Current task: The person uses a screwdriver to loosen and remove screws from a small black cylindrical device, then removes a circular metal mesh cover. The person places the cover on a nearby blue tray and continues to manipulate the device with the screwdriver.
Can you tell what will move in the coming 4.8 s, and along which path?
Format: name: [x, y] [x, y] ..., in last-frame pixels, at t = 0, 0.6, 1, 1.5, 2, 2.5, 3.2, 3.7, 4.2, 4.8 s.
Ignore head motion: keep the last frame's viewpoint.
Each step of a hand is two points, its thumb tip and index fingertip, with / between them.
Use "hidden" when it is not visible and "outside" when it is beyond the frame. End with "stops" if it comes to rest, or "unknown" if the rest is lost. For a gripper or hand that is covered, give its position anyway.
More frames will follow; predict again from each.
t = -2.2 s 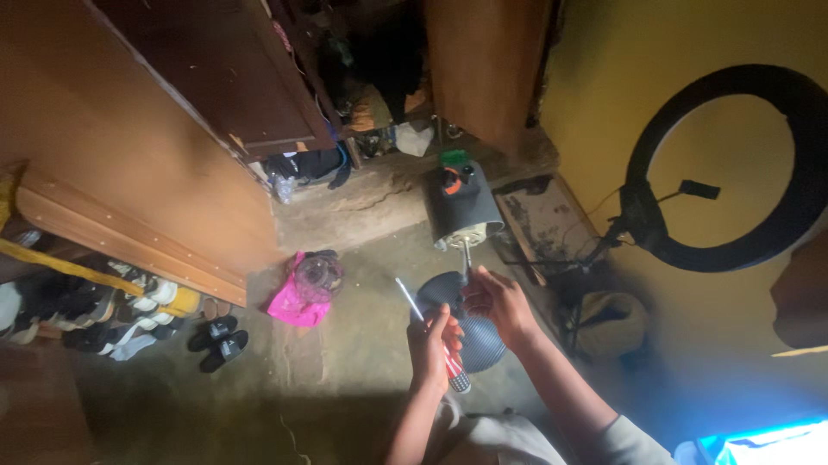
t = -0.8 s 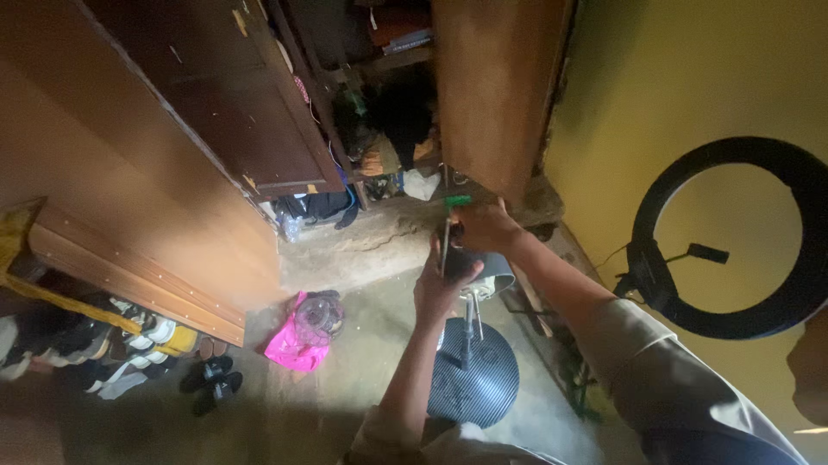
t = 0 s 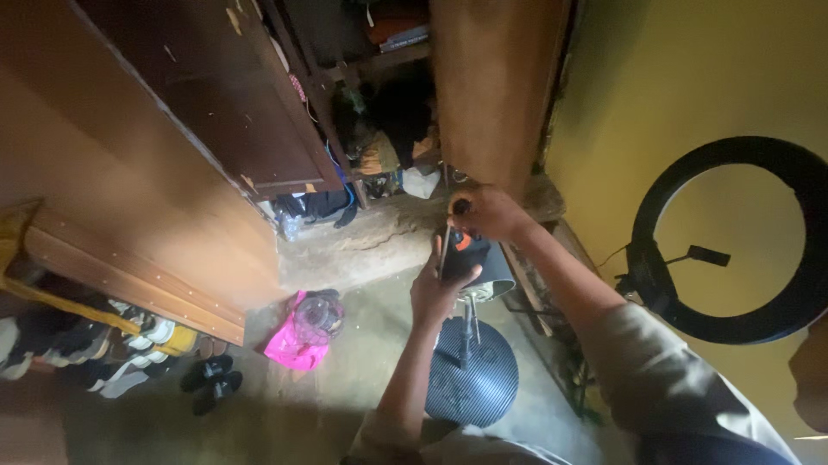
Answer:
screwdriver with red and white flag-pattern handle: [440, 271] [506, 323] [629, 369] [696, 420] [661, 433] [583, 404] [522, 391] [435, 375] [441, 359] [444, 360]
black cylindrical fan motor housing: [475, 258] [451, 263] [451, 263] [451, 263] [451, 263] [451, 263] [451, 263] [451, 263] [455, 265] [460, 269]
small black control knob: [461, 207] [593, 300] [703, 388] outside outside hidden hidden hidden hidden hidden
left hand: [480, 267]/[435, 233] [549, 313]/[550, 309] [694, 385]/[687, 378] outside/[760, 454] [709, 464]/[705, 462] [613, 418]/[607, 438] [548, 390]/[544, 413] [440, 342]/[450, 345] [459, 333]/[464, 328] [468, 336]/[473, 335]
right hand: [450, 221]/[452, 206] [582, 314]/[583, 290] [684, 394]/[703, 374] outside/[765, 457] outside outside [656, 409]/[646, 403] [477, 257]/[475, 242] [458, 234]/[455, 240] [471, 235]/[468, 237]

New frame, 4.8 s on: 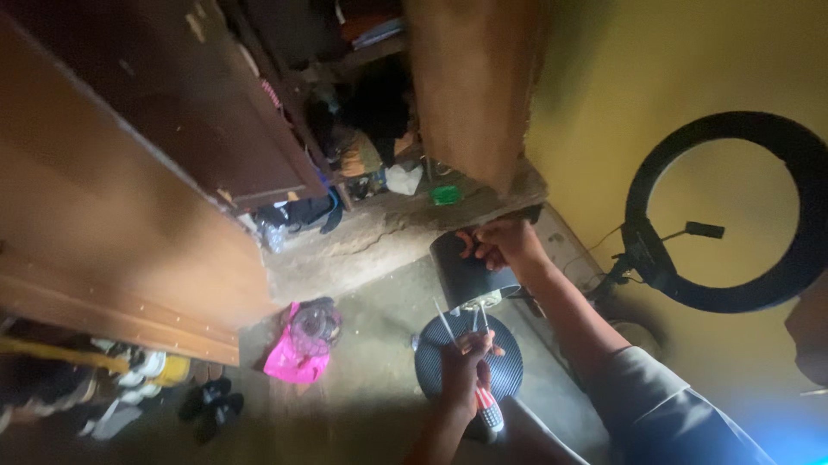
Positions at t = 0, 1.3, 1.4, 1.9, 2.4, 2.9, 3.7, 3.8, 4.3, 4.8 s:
screwdriver with red and white flag-pattern handle: [466, 363] [430, 367] [428, 367] [418, 373] [409, 374] [407, 374] [411, 366] [408, 366] [393, 333] [410, 304]
black cylindrical fan motor housing: [472, 269] [461, 260] [458, 253] [456, 249] [448, 257] [427, 282] [460, 303] [459, 302] [468, 292] [478, 288]
left hand: [489, 337]/[493, 335] [444, 340]/[452, 346] [444, 338]/[451, 344] [430, 343]/[437, 350] [419, 341]/[429, 349] [416, 346]/[427, 351] [414, 340]/[419, 332] [415, 340]/[421, 329] [410, 305]/[400, 292] [449, 292]/[432, 271]
right hand: [482, 233]/[478, 235] [491, 298]/[483, 282] [486, 292]/[478, 281] [469, 277]/[470, 267] [479, 270]/[466, 267] [469, 267]/[456, 284] [488, 276]/[467, 250] [500, 256]/[486, 237] [534, 303]/[531, 291] [510, 301]/[532, 292]

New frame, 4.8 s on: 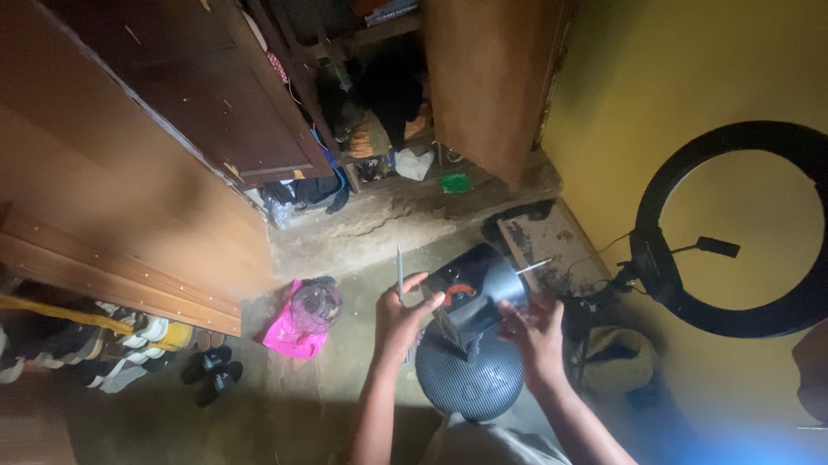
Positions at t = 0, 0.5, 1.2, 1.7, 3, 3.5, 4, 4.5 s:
screwdriver with red and white flag-pattern handle: [402, 304] [418, 300] [414, 310] [416, 305] [442, 361] [380, 324] [401, 267] [423, 269]
black cylindrical fan motor housing: [474, 291] [481, 293] [471, 287] [469, 290] [488, 315] [470, 315] [465, 311] [472, 314]
left hand: [442, 294]/[427, 271] [444, 291]/[444, 269] [440, 281]/[436, 269] [447, 277]/[436, 272] [474, 337]/[460, 342] [407, 298]/[413, 310] [420, 265]/[436, 251] [437, 279]/[440, 263]
right hand: [505, 306]/[529, 298] [496, 307]/[502, 304] [498, 292]/[480, 284] [511, 290]/[468, 286] [504, 271]/[476, 282] [545, 319]/[535, 328] [484, 350]/[486, 334] [482, 329]/[484, 310]

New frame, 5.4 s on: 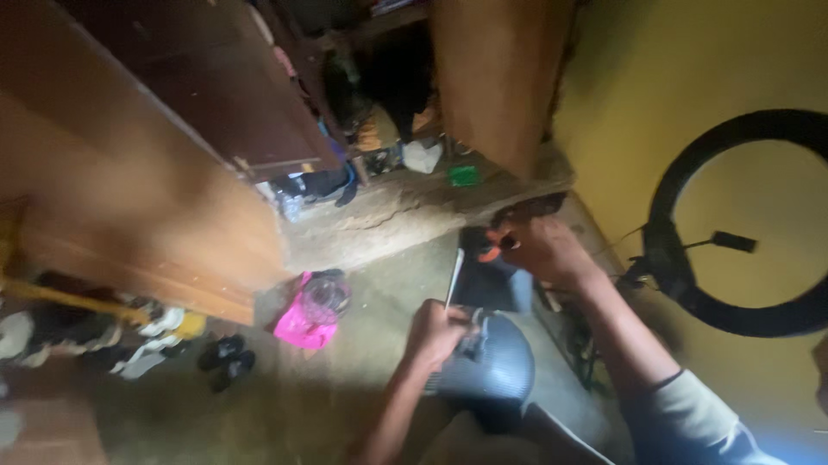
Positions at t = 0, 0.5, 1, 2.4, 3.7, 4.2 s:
screwdriver with red and white flag-pattern handle: [444, 314] [449, 325] [454, 323] [468, 350] stops
black cylindrical fan motor housing: [494, 269] [484, 253] [483, 250] [489, 254] [489, 258] [491, 264]
left hand: [473, 330]/[471, 326] [482, 327]/[484, 307] [490, 314]/[488, 303] [495, 325]/[495, 337] [494, 327]/[494, 339] [497, 331]/[496, 341]
right hand: [500, 255]/[496, 236] [475, 233]/[480, 214] [489, 228]/[489, 206] [507, 270]/[529, 245] [503, 274]/[526, 246] [508, 276]/[525, 254]

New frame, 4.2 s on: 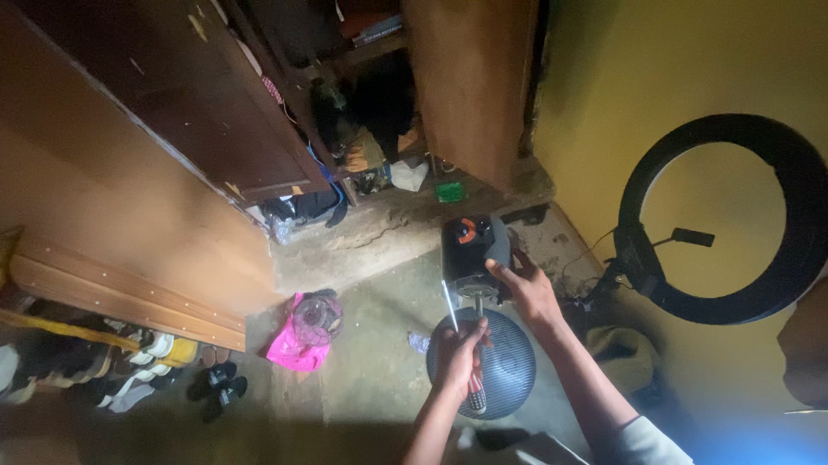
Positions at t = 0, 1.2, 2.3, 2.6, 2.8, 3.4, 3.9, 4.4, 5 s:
screwdriver with red and white flag-pattern handle: [462, 345] [463, 348] [454, 369] [521, 390] [582, 390] [711, 460] [573, 391] [531, 383] [468, 384]
left hand: [485, 320]/[485, 331] [485, 324]/[487, 336] [474, 344]/[477, 359] [545, 373]/[556, 404] [614, 374]/[623, 408] [756, 455]/outside [598, 394]/[627, 429] [553, 379]/[559, 396] [482, 357]/[501, 376]
right hand: [492, 266]/[507, 247] [469, 281]/[511, 225] [532, 325]/[540, 304] [589, 402]/[582, 384] [640, 421]/[634, 408] outside outside [710, 420]/[717, 410] [539, 289]/[534, 273]

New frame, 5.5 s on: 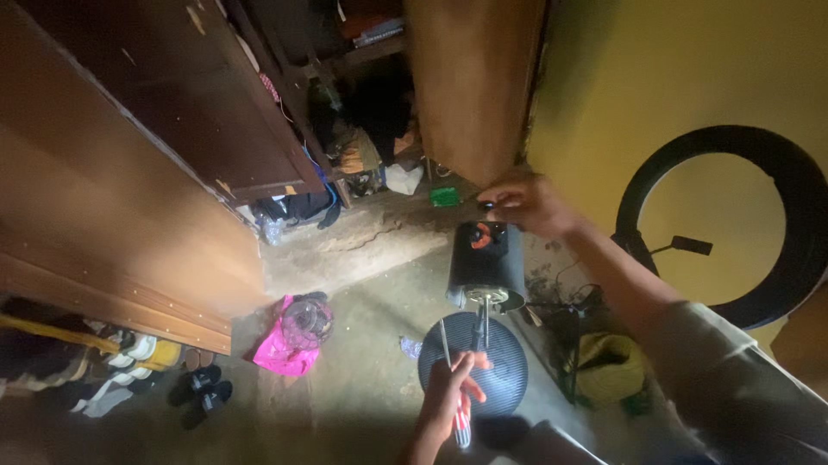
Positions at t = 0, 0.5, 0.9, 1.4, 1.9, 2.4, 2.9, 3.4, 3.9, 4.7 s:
screwdriver with red and white flag-pattern handle: [453, 384] [466, 355] [469, 358] [465, 353] [464, 352] [464, 352] [463, 353] [469, 355] [468, 356] [461, 366]
small black control knob: [486, 205] [484, 229] [487, 228] [479, 231] hidden hidden hidden hidden hidden hidden
left hand: [468, 354]/[485, 364] [489, 331]/[497, 326] [490, 331]/[498, 327] [491, 335]/[498, 328] [492, 338]/[498, 331] [493, 336]/[498, 333] [491, 339]/[496, 331] [498, 347]/[504, 339] [498, 350]/[503, 342] [493, 366]/[495, 364]
right hand: [491, 216]/[483, 200] [488, 226]/[480, 226] [491, 219]/[489, 222] [481, 238]/[481, 230] [480, 235]/[473, 226] [479, 231]/[482, 228] [489, 235]/[473, 225] [479, 223]/[494, 219] [474, 236]/[488, 230] [473, 242]/[486, 236]

